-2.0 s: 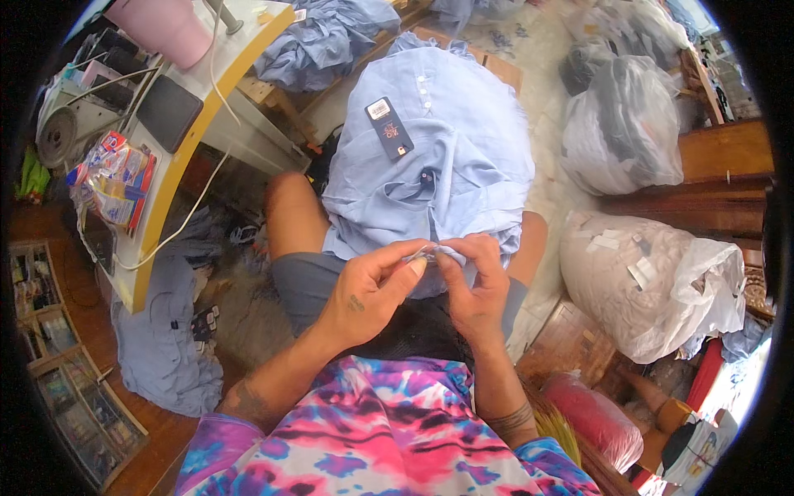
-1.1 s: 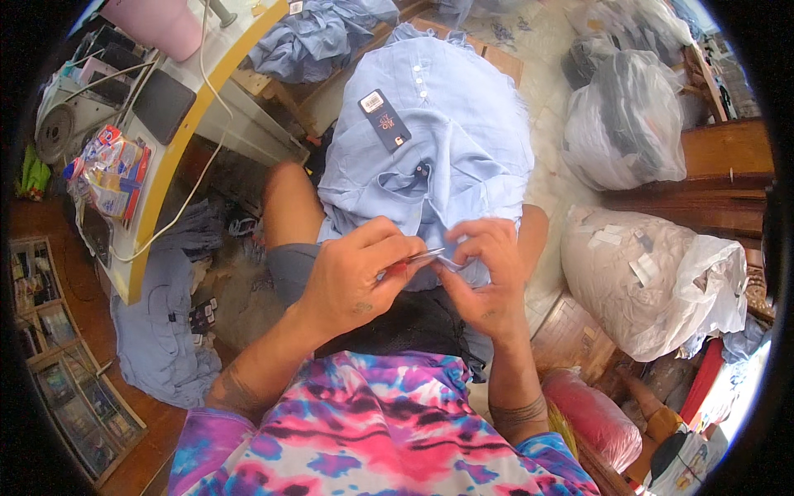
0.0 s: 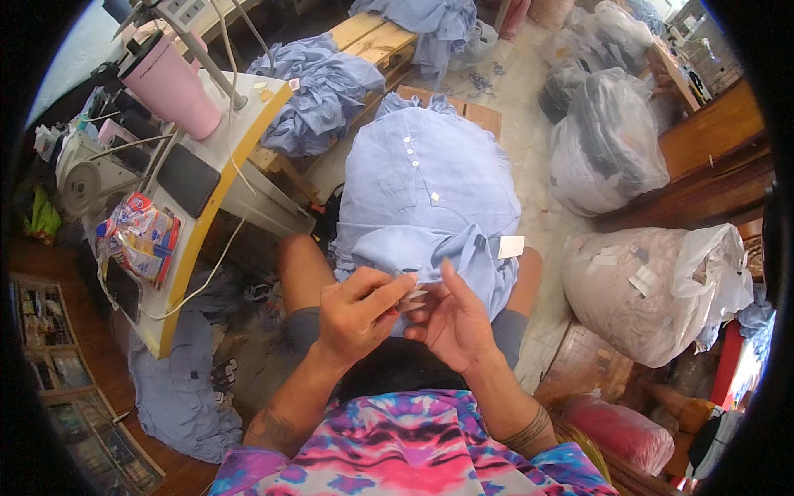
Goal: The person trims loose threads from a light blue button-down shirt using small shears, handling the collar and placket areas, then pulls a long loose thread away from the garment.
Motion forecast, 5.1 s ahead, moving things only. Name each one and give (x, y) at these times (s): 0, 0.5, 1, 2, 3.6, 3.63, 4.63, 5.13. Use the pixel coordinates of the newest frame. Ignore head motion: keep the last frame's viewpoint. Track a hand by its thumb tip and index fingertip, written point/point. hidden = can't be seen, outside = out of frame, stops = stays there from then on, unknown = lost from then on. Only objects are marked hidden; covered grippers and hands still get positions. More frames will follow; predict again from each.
light blue button-down shirt with hang tag: (428, 254) (424, 250) (412, 251) (406, 255) stops
small red-handled thread shears: (409, 298) (403, 306) (394, 307) (379, 307) (364, 296) (364, 296) (373, 305) (374, 304)
left hand: (395, 295)/(408, 276) (414, 313)/(407, 273) (405, 318)/(394, 275) (393, 315)/(380, 277) (383, 298)/(379, 278) (384, 297)/(378, 276) (385, 311)/(379, 277) (387, 313)/(379, 283)
right hand: (448, 266)/(416, 286) (444, 274)/(425, 274) (433, 281)/(414, 272) (421, 285)/(403, 274) (420, 279)/(405, 279) (419, 280)/(404, 279) (418, 278)/(402, 278) (411, 282)/(399, 276)

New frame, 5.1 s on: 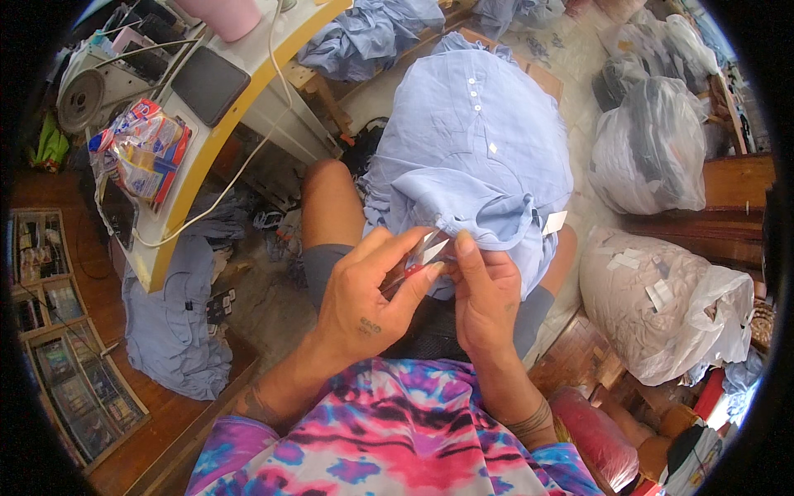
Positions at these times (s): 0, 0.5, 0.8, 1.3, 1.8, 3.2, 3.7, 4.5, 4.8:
small red-handled thread shears: (417, 258) (413, 259) (410, 259) (409, 256) (412, 254) (401, 233) (390, 220) (422, 246) (438, 256)
left hand: (431, 271)/(427, 233) (428, 269)/(421, 236) (426, 266)/(420, 234) (424, 264)/(418, 234) (426, 258)/(423, 236) (429, 224)/(425, 220) (420, 227)/(419, 232) (456, 251)/(457, 231) (463, 259)/(459, 245)
right hand: (465, 239)/(448, 229) (461, 238)/(443, 232) (456, 241)/(440, 233) (457, 241)/(441, 238) (460, 242)/(442, 237) (461, 234)/(448, 233) (490, 228)/(475, 228) (493, 210)/(479, 239) (492, 206)/(485, 250)

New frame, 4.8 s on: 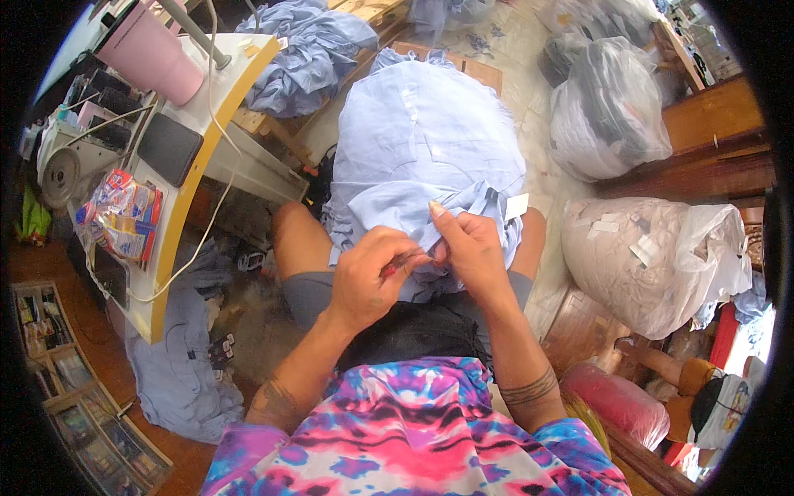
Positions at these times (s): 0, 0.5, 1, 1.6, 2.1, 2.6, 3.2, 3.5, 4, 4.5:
light blue button-down shirt with hang tag: (424, 208) (417, 230) (453, 227) (414, 212) (412, 210) (415, 218) (426, 211) (405, 219) (379, 220) (380, 221)
small red-handled thread shears: (397, 263) (335, 242) (336, 172) (339, 114) (383, 222) (348, 201) (363, 195) (366, 275) (361, 291) (361, 294)
left hand: (422, 261)/(414, 249) (373, 232)/(370, 241) (462, 220)/(445, 198) (367, 112)/(359, 117) (408, 222)/(396, 219) (374, 199)/(370, 203) (385, 189)/(380, 195) (348, 251)/(381, 253) (344, 276)/(381, 276) (342, 277)/(381, 275)
right hand: (438, 206)/(442, 248) (423, 187)/(455, 203) (406, 288)/(419, 285) (426, 248)/(435, 243) (410, 271)/(415, 264) (436, 269)/(445, 287) (402, 231)/(387, 241) (395, 234)/(382, 247) (383, 236)/(368, 254) (385, 239)/(372, 256)

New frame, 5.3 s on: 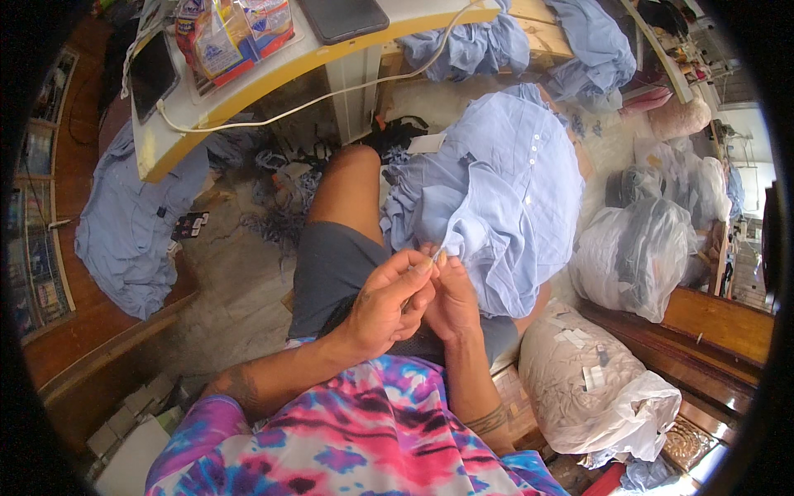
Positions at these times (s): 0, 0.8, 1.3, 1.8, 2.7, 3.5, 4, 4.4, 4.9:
light blue button-down shirt with hang tag: (474, 226) (471, 227) (471, 226) (468, 228) (464, 227) (471, 225) (481, 246) (561, 219) (512, 201)
small red-handled thread shears: (419, 278) (418, 278) (411, 284) (412, 291) (406, 265) (413, 204) (430, 205) (602, 70) (460, 204)
left hand: (417, 261)/(434, 274) (417, 265)/(433, 278) (409, 259)/(427, 274) (408, 271)/(429, 287) (405, 269)/(406, 267) (435, 211)/(420, 219) (448, 210)/(434, 204) (619, 87)/(602, 84) (484, 209)/(470, 198)
right hand: (443, 254)/(427, 252) (442, 256)/(428, 251) (437, 263)/(425, 251) (442, 263)/(426, 250) (430, 262)/(417, 256) (435, 239)/(423, 246) (533, 306)/(528, 291) (623, 281)/(619, 269) (489, 273)/(482, 267)

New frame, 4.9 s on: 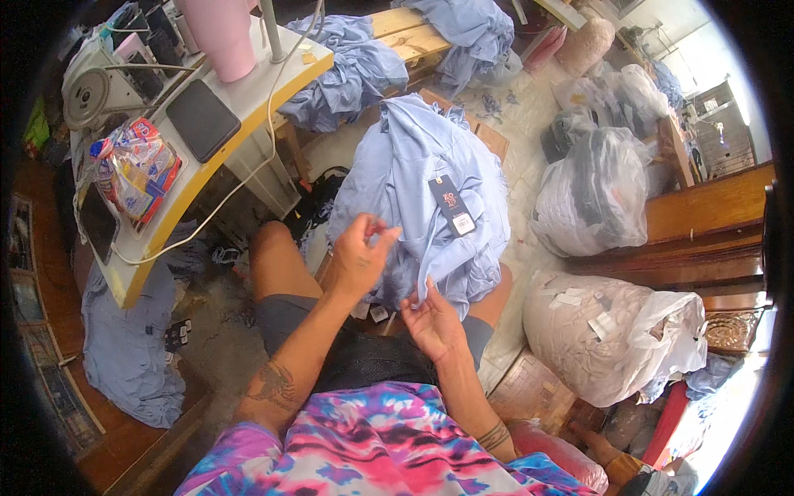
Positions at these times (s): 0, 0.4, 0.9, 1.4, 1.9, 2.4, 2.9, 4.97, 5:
light blue button-down shirt with hang tag: (424, 211) (421, 216) (418, 214) (414, 211) (407, 205) (405, 205) (403, 209) stops
small red-handled thread shears: (373, 236) (351, 208) (322, 173) (376, 286) (382, 295) (389, 300) (385, 298) stops
left hand: (396, 230)/(381, 226) (448, 216)/(458, 188) (339, 173)/(333, 170) (383, 292)/(389, 287) (389, 303)/(388, 294) (395, 311)/(387, 307) (389, 308)/(385, 298) (374, 290)/(389, 279) (371, 288)/(388, 279)
right hand: (429, 283)/(422, 280) (424, 277)/(413, 276) (435, 273)/(423, 276) (438, 265)/(422, 269) (428, 266)/(419, 270) (417, 267)/(406, 273) (412, 268)/(401, 274) (399, 281)/(387, 283) (399, 281)/(387, 283)

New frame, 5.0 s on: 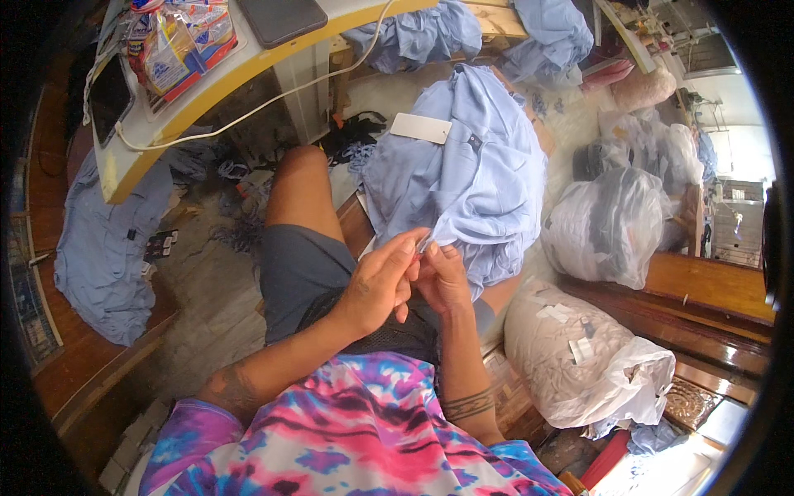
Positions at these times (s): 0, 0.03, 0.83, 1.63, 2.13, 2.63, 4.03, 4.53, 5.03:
light blue button-down shirt with hang tag: (459, 174) (459, 173) (458, 174) (457, 174) (454, 176) (454, 175) (474, 174) (493, 161) (485, 162)
small red-handled thread shears: (414, 254) (415, 254) hidden (412, 268) (412, 269) (412, 255) (441, 208) (441, 230) (434, 221)
left hand: (412, 248)/(424, 240) (409, 245)/(424, 240) (383, 237)/(399, 233) (405, 250)/(427, 267) (405, 248)/(424, 262) (406, 239)/(424, 250) (443, 180)/(458, 192) (445, 200)/(462, 205) (432, 197)/(443, 216)
right hand: (432, 245)/(417, 244) (432, 245)/(416, 244) (429, 255)/(424, 254) (441, 256)/(430, 244) (439, 256)/(426, 246) (426, 260)/(416, 252) (432, 284)/(429, 280) (438, 231)/(466, 212) (449, 244)/(453, 220)

